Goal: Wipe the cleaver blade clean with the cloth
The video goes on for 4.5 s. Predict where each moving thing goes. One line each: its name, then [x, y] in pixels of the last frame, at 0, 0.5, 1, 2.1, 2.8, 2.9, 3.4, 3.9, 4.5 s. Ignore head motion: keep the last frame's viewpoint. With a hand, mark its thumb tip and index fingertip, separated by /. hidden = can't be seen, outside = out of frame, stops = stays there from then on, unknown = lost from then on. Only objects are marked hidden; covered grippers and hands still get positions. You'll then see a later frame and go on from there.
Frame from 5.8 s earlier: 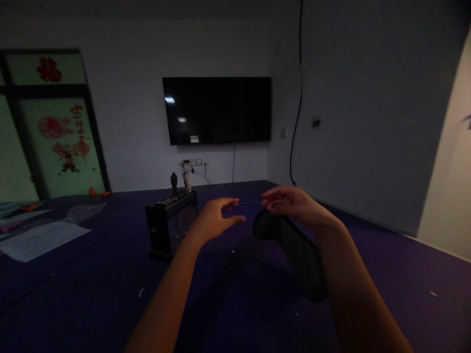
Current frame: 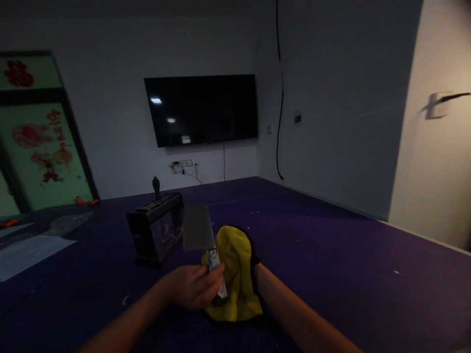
steel cleaver: [204, 244] [207, 247] [196, 255] [200, 260] stops
yellow and gray cloth: hidden [234, 280] [221, 290] [218, 283] [220, 282] [219, 284] [219, 286] [221, 279] [219, 285]
left hand: [209, 290]/[222, 287] [213, 298]/[231, 289] [216, 284]/[217, 277] [211, 297]/[215, 288] [214, 293]/[215, 285] [213, 296]/[218, 289] [214, 297]/[220, 286] [214, 298]/[215, 287] [210, 298]/[219, 289]

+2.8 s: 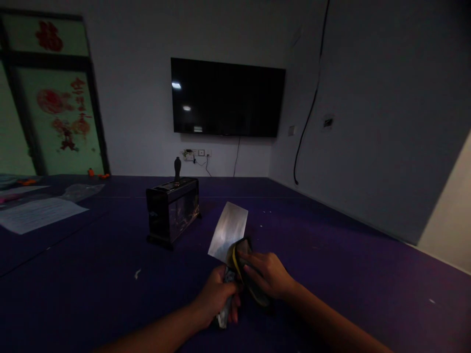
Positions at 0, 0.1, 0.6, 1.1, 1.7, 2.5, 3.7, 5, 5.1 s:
yellow and gray cloth: [249, 276] [249, 278] [249, 280] [249, 274] [249, 279] [251, 269] [250, 268] stops
right hand: [246, 270]/[235, 254] [244, 277]/[232, 262] [245, 278]/[232, 263] [246, 267]/[237, 253] [243, 280]/[231, 264] [254, 260]/[239, 253] [253, 262]/[236, 252] [255, 260]/[239, 248] [255, 257]/[240, 247]

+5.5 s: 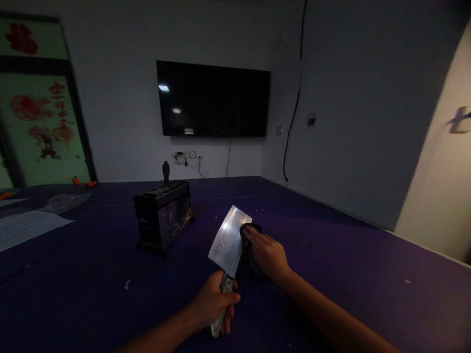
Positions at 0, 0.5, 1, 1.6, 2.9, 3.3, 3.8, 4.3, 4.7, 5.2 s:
yellow and gray cloth: [253, 252] [254, 252] [253, 258] [259, 248] [256, 262] [252, 263] [255, 250] [257, 246] [255, 252] [254, 258]
right hand: [256, 243]/[242, 234] [256, 246]/[243, 234] [253, 252]/[239, 242] [262, 241]/[249, 229] [256, 251]/[243, 247] [253, 252]/[240, 248] [259, 243]/[245, 232] [261, 240]/[250, 227] [258, 245]/[246, 233] [255, 250]/[241, 240]

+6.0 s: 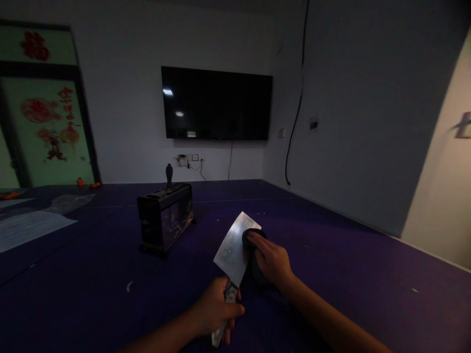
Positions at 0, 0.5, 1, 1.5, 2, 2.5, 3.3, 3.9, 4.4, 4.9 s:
yellow and gray cloth: [257, 258] [257, 255] [255, 264] [254, 267] [256, 257] [258, 252] [254, 270] [251, 275] stops
left hand: [249, 310]/[239, 296] [247, 312]/[239, 296] [246, 310]/[239, 296] [243, 311]/[239, 297] [242, 311]/[239, 297] [241, 315]/[239, 297] [243, 311]/[240, 294] [246, 310]/[246, 297] [245, 307]/[244, 305] [246, 308]/[245, 297]
right hand: [259, 249]/[247, 239] [261, 247]/[247, 235] [255, 256]/[242, 247] [253, 259]/[240, 251] [259, 249]/[246, 239] [262, 247]/[249, 233] [252, 262]/[238, 256] [246, 275]/[232, 269] [243, 280]/[229, 277] [245, 278]/[231, 275]

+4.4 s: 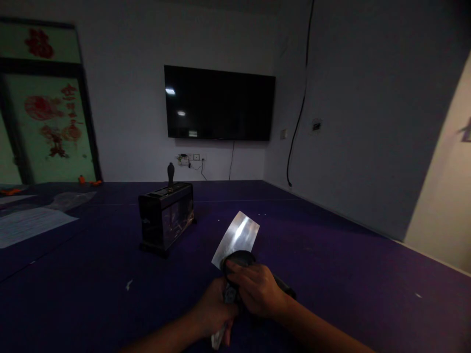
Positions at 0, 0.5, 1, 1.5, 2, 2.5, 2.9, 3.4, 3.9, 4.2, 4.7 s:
yellow and gray cloth: [247, 280] [248, 280] [250, 271] [249, 277] [247, 281] [246, 282] [247, 280] [248, 275] [244, 276] [245, 276] [249, 269]
left hand: [243, 312]/[242, 309] [244, 313]/[243, 302] [240, 315]/[238, 297] [240, 316]/[240, 301] [241, 313]/[241, 315] [243, 311]/[241, 315] [245, 313]/[244, 309] [242, 315]/[239, 298] stops
right hand: [242, 285]/[227, 281] [243, 282]/[229, 278] [250, 267]/[236, 262] [248, 276]/[233, 270] [244, 287]/[227, 283] [242, 287]/[225, 285] [244, 284]/[224, 275] [247, 276]/[226, 257] [242, 287]/[223, 266] [244, 281]/[224, 266] [248, 269]/[230, 253]

